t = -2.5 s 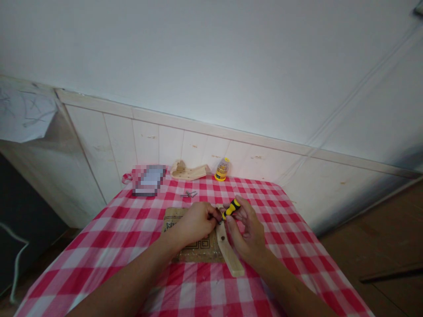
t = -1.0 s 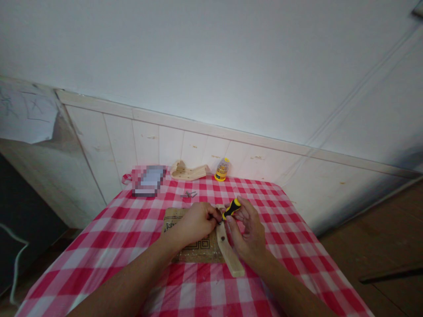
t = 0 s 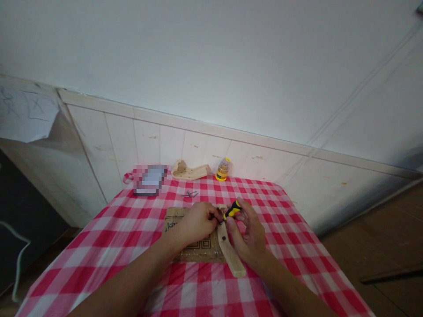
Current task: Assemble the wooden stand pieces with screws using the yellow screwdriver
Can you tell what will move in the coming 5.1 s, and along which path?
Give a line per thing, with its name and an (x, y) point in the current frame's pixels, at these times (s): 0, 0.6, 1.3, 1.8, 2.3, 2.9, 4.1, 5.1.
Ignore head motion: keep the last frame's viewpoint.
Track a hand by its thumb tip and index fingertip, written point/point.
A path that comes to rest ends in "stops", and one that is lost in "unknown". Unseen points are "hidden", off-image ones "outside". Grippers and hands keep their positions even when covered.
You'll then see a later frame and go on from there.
yellow and black screwdriver: (233, 210) (234, 209) (233, 210) (233, 209) (233, 209) (233, 209) (235, 209) (238, 221)
left hand: (214, 221)/(225, 222) (213, 221)/(225, 223) (215, 221)/(225, 222) (214, 220)/(224, 221) (214, 221)/(224, 223) (214, 220)/(227, 222) (215, 219)/(226, 221) (220, 234)/(227, 241)
right hand: (231, 217)/(237, 198) (232, 214)/(238, 197) (232, 217)/(237, 198) (231, 215)/(236, 197) (230, 215)/(235, 198) (231, 216)/(235, 197) (230, 214)/(235, 197) (237, 225)/(242, 205)

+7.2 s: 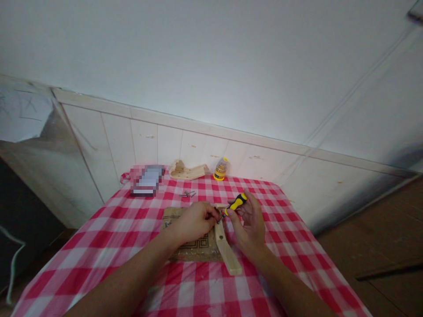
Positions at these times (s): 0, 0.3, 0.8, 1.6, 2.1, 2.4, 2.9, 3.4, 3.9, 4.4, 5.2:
yellow and black screwdriver: (236, 204) (233, 204) (231, 205) (231, 206) (230, 206) (231, 206) (231, 206) (231, 207) (233, 206) (233, 207) (237, 216)
left hand: (213, 220)/(222, 223) (211, 220)/(223, 223) (211, 221)/(223, 224) (213, 220)/(221, 224) (211, 221)/(222, 223) (213, 220)/(222, 225) (212, 221)/(222, 223) (212, 220)/(221, 222) (212, 220)/(221, 222) (210, 221)/(221, 222) (216, 231)/(225, 239)
right hand: (230, 209)/(243, 190) (228, 212)/(235, 193) (227, 212)/(233, 192) (226, 213)/(232, 194) (228, 213)/(234, 195) (227, 212)/(233, 194) (227, 213)/(234, 196) (229, 213)/(236, 195) (228, 213)/(237, 195) (230, 214)/(239, 195) (236, 222)/(245, 204)

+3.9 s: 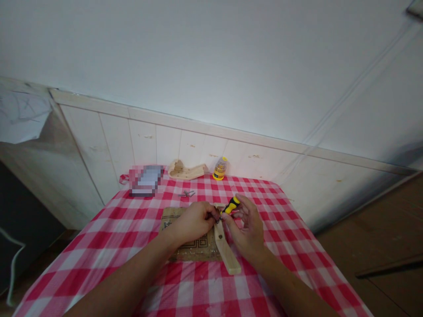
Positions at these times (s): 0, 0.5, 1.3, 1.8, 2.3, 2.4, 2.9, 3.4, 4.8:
yellow and black screwdriver: (231, 206) (231, 206) (236, 216) (232, 218) stops
left hand: (211, 220)/(220, 222) (209, 221)/(220, 221) (215, 231)/(224, 238) (213, 232)/(224, 240) (213, 232)/(222, 240) (213, 232)/(222, 240) (212, 232)/(224, 241) (215, 232)/(224, 239) (211, 229)/(220, 230)
right hand: (226, 212)/(236, 195) (229, 213)/(237, 195) (235, 222)/(243, 203) (231, 225)/(237, 205) (228, 223)/(235, 207) (228, 222)/(236, 207) (235, 224)/(239, 206) (232, 224)/(237, 208) (233, 220)/(237, 201)

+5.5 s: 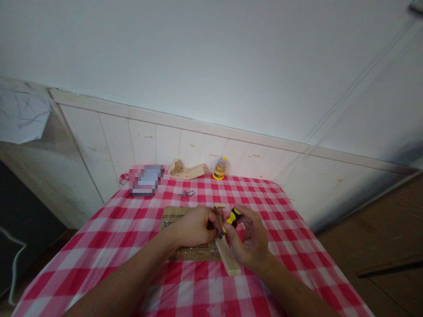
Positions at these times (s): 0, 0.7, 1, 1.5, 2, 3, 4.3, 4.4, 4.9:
yellow and black screwdriver: (232, 218) (234, 204) (233, 205) (230, 205) (229, 205) (228, 207) (233, 218) stops
left hand: (216, 234)/(224, 239) (215, 216)/(220, 221) (213, 217)/(221, 222) (212, 218)/(221, 222) (212, 218)/(221, 224) (211, 218)/(219, 226) (215, 232)/(223, 239) (217, 231)/(224, 239) (214, 224)/(223, 230)
right hand: (229, 222)/(235, 206) (231, 208)/(241, 191) (230, 209)/(236, 192) (228, 209)/(233, 191) (226, 212)/(232, 194) (224, 213)/(229, 196) (230, 224)/(237, 205) stops

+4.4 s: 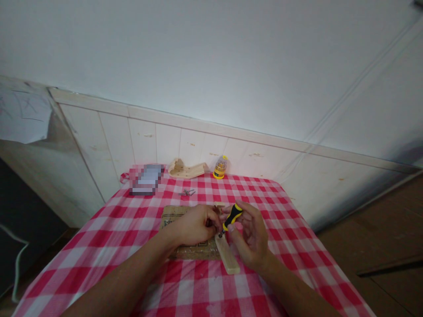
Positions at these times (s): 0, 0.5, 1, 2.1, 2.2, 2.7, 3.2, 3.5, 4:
yellow and black screwdriver: (233, 216) (232, 215) (233, 213) (232, 214) (232, 214) (232, 213) (233, 203) (241, 196) (222, 186)
curved wooden stand piece: (223, 243) (221, 239) (221, 236) (222, 235) (222, 235) (220, 235) (220, 235) (220, 232) (216, 225)
brown printed board: (190, 233) (189, 229) (189, 228) (189, 228) (189, 228) (189, 228) (189, 227) (189, 227) (186, 223)
left hand: (217, 230)/(224, 238) (214, 222)/(223, 229) (213, 225)/(222, 233) (215, 225)/(222, 232) (214, 225)/(221, 232) (212, 211)/(218, 215) (210, 213)/(219, 215) (210, 212)/(219, 215) (207, 207)/(216, 210)
right hand: (232, 222)/(237, 203) (233, 221)/(238, 202) (234, 217)/(238, 200) (229, 218)/(239, 204) (230, 219)/(239, 202) (231, 218)/(238, 201) (231, 206)/(241, 192) (240, 197)/(251, 185) (220, 193)/(223, 176)

